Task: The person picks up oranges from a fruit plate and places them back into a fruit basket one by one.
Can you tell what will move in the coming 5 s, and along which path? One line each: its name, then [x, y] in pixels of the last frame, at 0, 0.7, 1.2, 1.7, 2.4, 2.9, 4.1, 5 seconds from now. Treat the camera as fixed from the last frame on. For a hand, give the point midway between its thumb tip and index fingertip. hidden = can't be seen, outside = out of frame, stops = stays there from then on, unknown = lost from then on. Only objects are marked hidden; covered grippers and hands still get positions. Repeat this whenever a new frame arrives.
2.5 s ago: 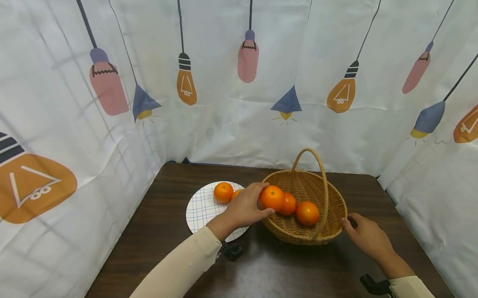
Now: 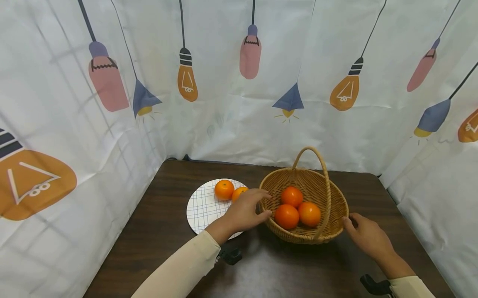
left hand: [264, 206] [247, 204] [234, 199] [225, 196] [217, 191] stops

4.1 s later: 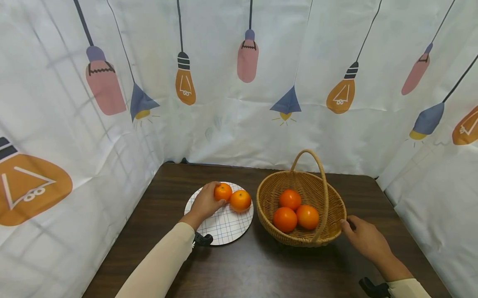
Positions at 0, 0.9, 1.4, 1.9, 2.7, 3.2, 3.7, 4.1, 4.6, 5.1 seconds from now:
orange: [223, 193] [221, 194] [223, 189] [231, 186] [248, 186] [254, 187] [257, 188] [262, 189] [268, 192] [272, 196]
left hand: [214, 194] [213, 194] [215, 191] [223, 187] [239, 187] [246, 188] [250, 188] [255, 189] [262, 191] [266, 195]

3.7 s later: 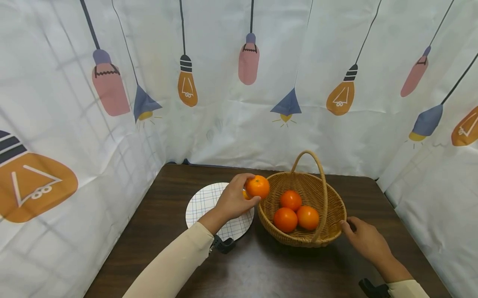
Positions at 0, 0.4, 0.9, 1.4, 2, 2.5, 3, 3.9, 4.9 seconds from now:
orange: [258, 188] [263, 189] [269, 192] [272, 196] [279, 202] stops
left hand: [251, 189] [256, 189] [263, 192] [266, 196] [265, 198] [262, 199] [249, 198] [235, 199] [236, 201]

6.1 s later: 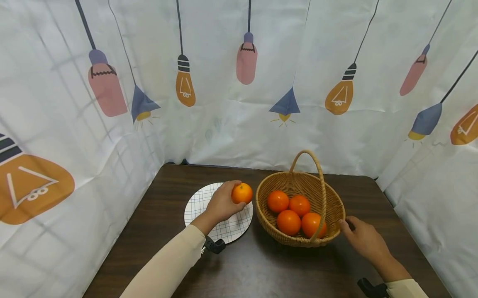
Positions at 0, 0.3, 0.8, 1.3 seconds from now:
orange: [242, 195] [243, 191] [249, 185] [263, 190]
left hand: [235, 195] [236, 191] [244, 185] [258, 189]

